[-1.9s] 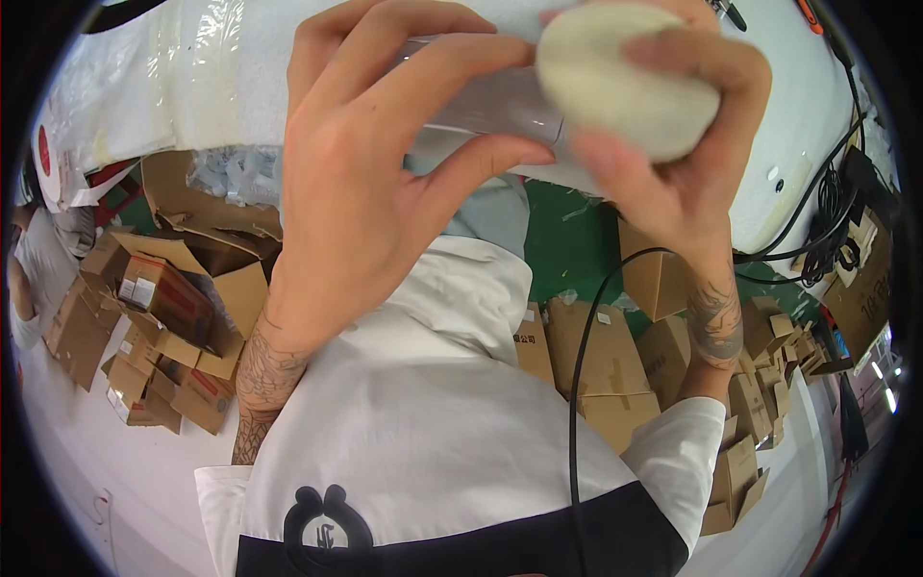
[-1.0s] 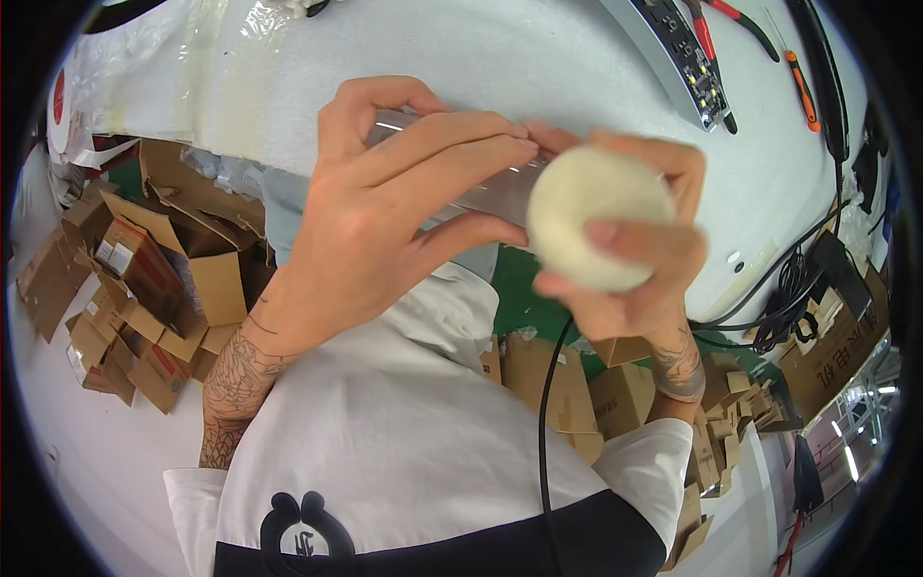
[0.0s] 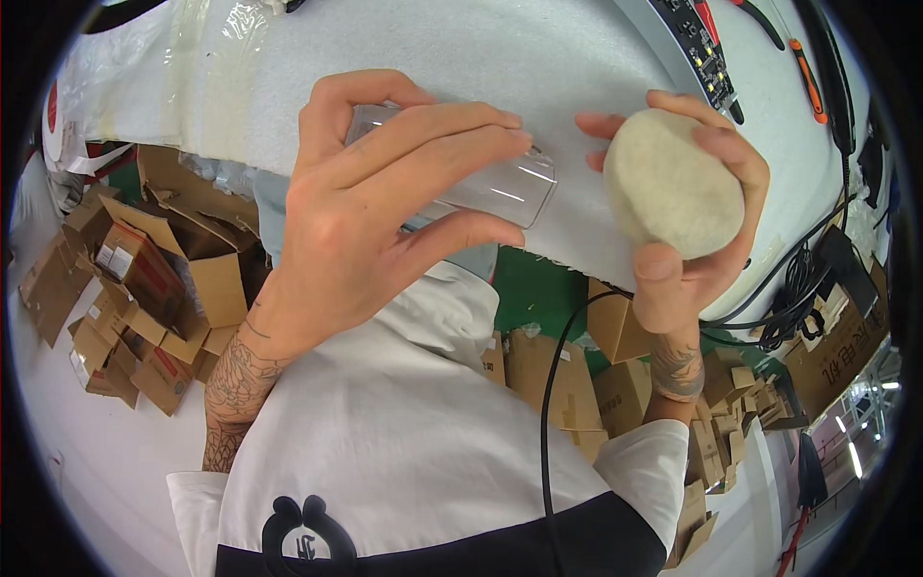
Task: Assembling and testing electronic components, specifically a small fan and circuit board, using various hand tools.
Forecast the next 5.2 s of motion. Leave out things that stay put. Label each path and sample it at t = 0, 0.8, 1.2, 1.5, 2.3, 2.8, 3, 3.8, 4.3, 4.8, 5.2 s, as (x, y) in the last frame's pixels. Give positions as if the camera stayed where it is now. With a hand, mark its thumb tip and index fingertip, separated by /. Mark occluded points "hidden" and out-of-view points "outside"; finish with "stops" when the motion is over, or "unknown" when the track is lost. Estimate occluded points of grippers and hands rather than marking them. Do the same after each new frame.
round cream felt polishing pad: (674, 185) (585, 223) (610, 204) (560, 185) (545, 209) (548, 183) (557, 185) (615, 168) (694, 211) (714, 242) (719, 214)
clear plastic cover: (459, 167) (449, 163) (467, 166) (434, 174) (415, 169) (409, 163) (411, 171) (454, 182) (445, 177) (458, 184) (464, 178)
left hand: (495, 240)/(506, 139) (495, 232)/(505, 148) (501, 222)/(517, 135) (461, 224)/(481, 141) (452, 210)/(463, 133) (415, 201)/(453, 132) (419, 206)/(459, 138) (486, 242)/(509, 156) (481, 242)/(497, 145) (498, 248)/(520, 165) (496, 253)/(533, 201)
right hand: (635, 264)/(693, 133) (521, 236)/(572, 168) (527, 261)/(571, 193) (499, 253)/(529, 198) (494, 258)/(539, 210) (490, 251)/(525, 205) (498, 238)/(538, 190) (538, 230)/(587, 160) (752, 282)/(664, 142) (802, 287)/(676, 176) (821, 294)/(690, 138)

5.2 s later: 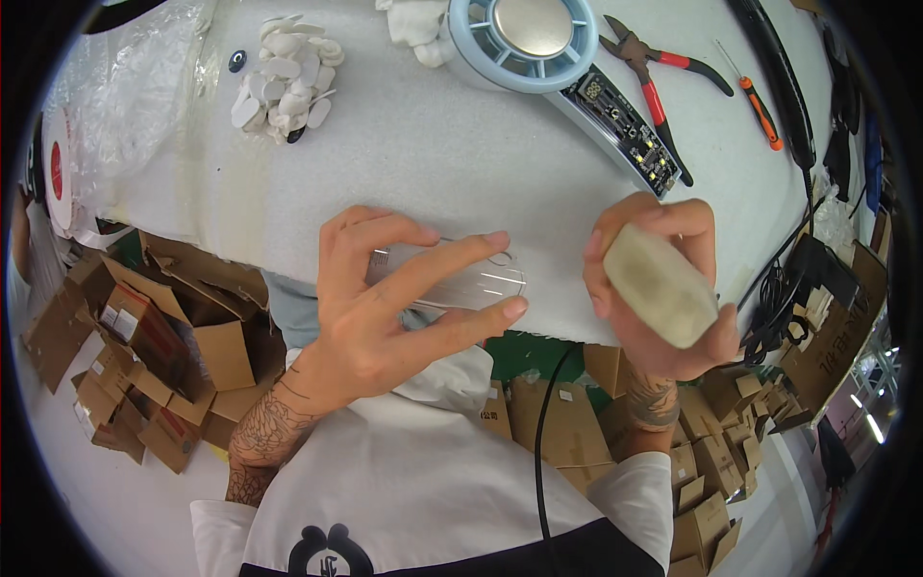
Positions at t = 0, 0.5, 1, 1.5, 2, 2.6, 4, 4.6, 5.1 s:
round cream felt polishing pad: (660, 286) (586, 257) (521, 301) (480, 262) (485, 285) (499, 279) (492, 273) (546, 294) (618, 302)
clear plastic cover: (447, 274) (439, 280) (418, 273) (394, 278) (392, 283) (404, 279) (395, 276) (445, 270) (445, 270)
left hand: (480, 332)/(505, 290) (477, 322)/(475, 249) (467, 310)/(463, 240) (420, 291)/(423, 226) (414, 290)/(423, 225) (425, 290)/(436, 226) (413, 294)/(429, 234) (462, 310)/(474, 246) (476, 315)/(476, 238)
right hand: (758, 337)/(636, 216) (550, 326)/(587, 176) (507, 321)/(520, 221) (464, 316)/(480, 213) (472, 315)/(485, 221) (463, 316)/(490, 219) (451, 310)/(487, 274) (488, 306)/(527, 259) (551, 349)/(625, 268)

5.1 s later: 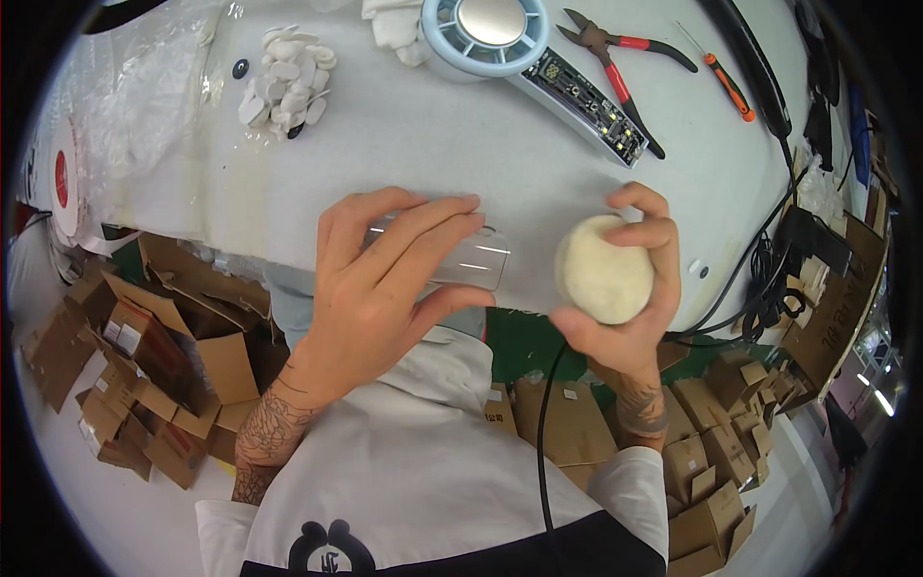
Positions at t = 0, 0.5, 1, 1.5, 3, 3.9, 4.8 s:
round cream felt polishing pad: (604, 270) (596, 282) (606, 250) (582, 249) (549, 253) (546, 257) (573, 229)
right hand: (544, 322)/(608, 236) (562, 321)/(630, 233) (564, 290)/(632, 222) (520, 295)/(599, 188) (497, 301)/(494, 241) (496, 311)/(478, 258) (539, 295)/(559, 196)

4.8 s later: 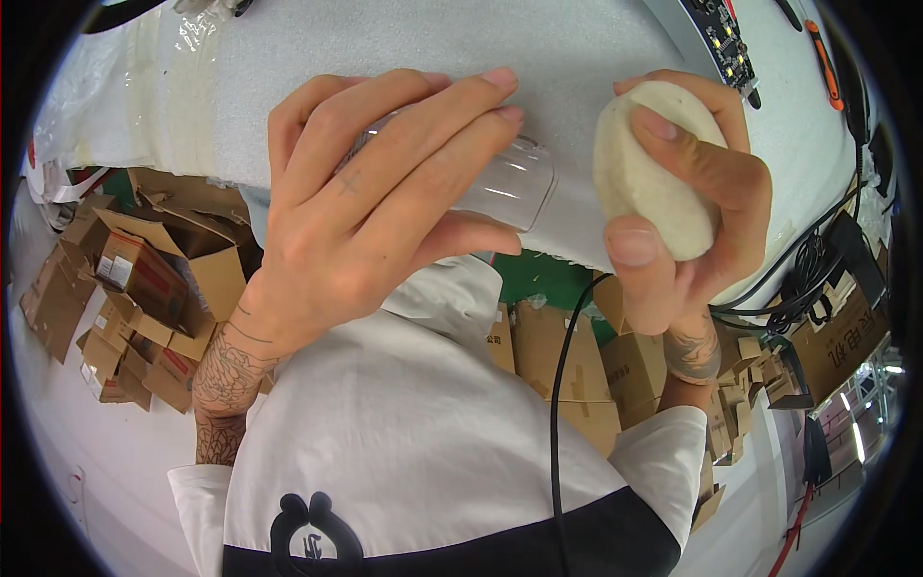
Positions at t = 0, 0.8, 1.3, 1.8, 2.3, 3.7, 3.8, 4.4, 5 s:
round cream felt polishing pad: (659, 170) (616, 200) (604, 215) (613, 192) (682, 214) (773, 192) stops
clear plastic cover: (459, 170) (445, 164) (461, 166) (458, 167) (441, 159) (475, 426) (439, 415) (530, 361) (627, 359)
left hand: (496, 238)/(488, 114) (501, 229)/(485, 120) (507, 221)/(503, 108) (506, 224)/(507, 112) (481, 217)/(480, 107) (457, 394)/(433, 450) (451, 370)/(427, 428) (500, 327)/(537, 396) (579, 343)/(635, 386)
right hand: (595, 253)/(644, 118) (513, 260)/(513, 215) (530, 240)/(537, 172) (517, 265)/(527, 188) (588, 286)/(669, 188) (565, 472)/(523, 345) (548, 442)/(520, 316) (634, 363)/(585, 277) (704, 382)/(696, 324)

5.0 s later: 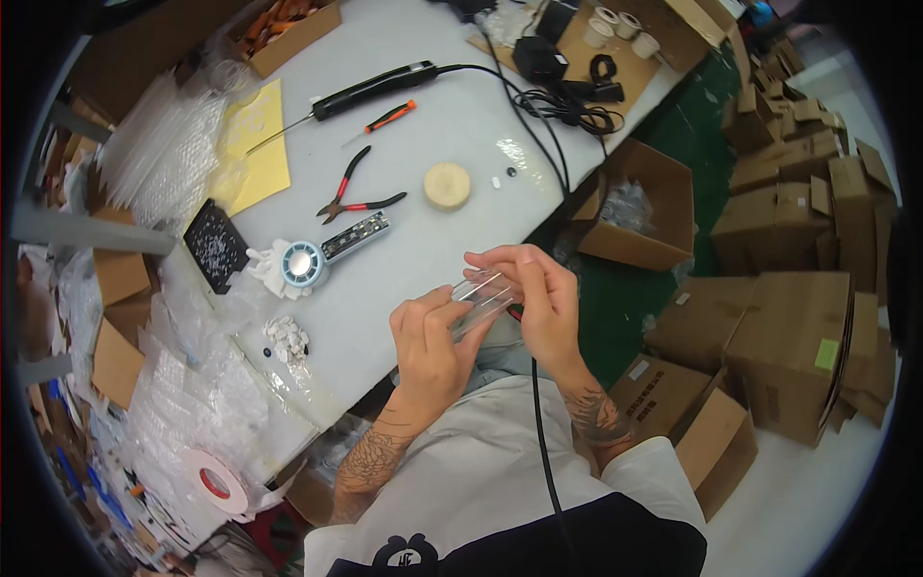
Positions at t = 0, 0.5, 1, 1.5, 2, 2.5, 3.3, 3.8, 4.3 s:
clear plastic cover: (479, 301) (548, 305) (563, 292) (577, 290) (599, 280) (709, 403) hidden hidden hidden
left hand: (488, 320)/(466, 305) (558, 329)/(540, 303) (576, 297)/(560, 262) (562, 252)/(579, 251) (594, 258)/(593, 241) (498, 257)/(503, 242) (346, 414)/(342, 403) (355, 403)/(348, 393) (375, 390)/(366, 381)
right hand: (525, 249)/(485, 255) (603, 273)/(562, 266) (620, 284)/(590, 267) (611, 297)/(598, 278) (601, 310)/(607, 285) (714, 418)/(707, 400) (671, 489)/(673, 494) stops

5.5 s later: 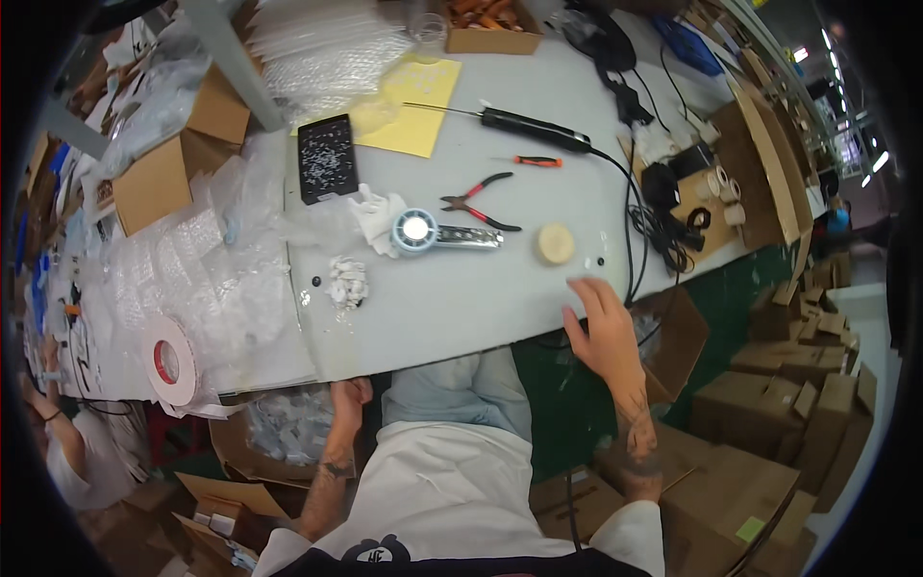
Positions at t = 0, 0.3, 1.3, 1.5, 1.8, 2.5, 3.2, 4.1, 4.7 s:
round cream felt polishing pad: (555, 244) (553, 246) (135, 311) stops
light blue handheld fan with exposed circuit board: (436, 234) (436, 234) (436, 234) (436, 234) (436, 234) (424, 271) (428, 275) (405, 296) (419, 269)
black corded electric screwdriver: (535, 128) (535, 128) (535, 128) (535, 128) (535, 128) (535, 128) (556, 120) (509, 350) (703, 219)
left hand: (344, 370)/(356, 380) (417, 406)/(406, 421) (153, 306)/(121, 309) (237, 337)/(195, 321) (347, 374)/(317, 345) (438, 320)/(411, 278) (434, 320)/(421, 295) (481, 389)/(493, 359) (447, 314)/(419, 284)
right hand: (571, 314)/(579, 287) (552, 267)/(559, 224) (447, 332)/(423, 303) (500, 268)/(493, 228) (491, 269)/(490, 225) (483, 296)/(483, 268) (574, 139)/(588, 127) (597, 376)/(544, 242) (860, 284)/(838, 224)

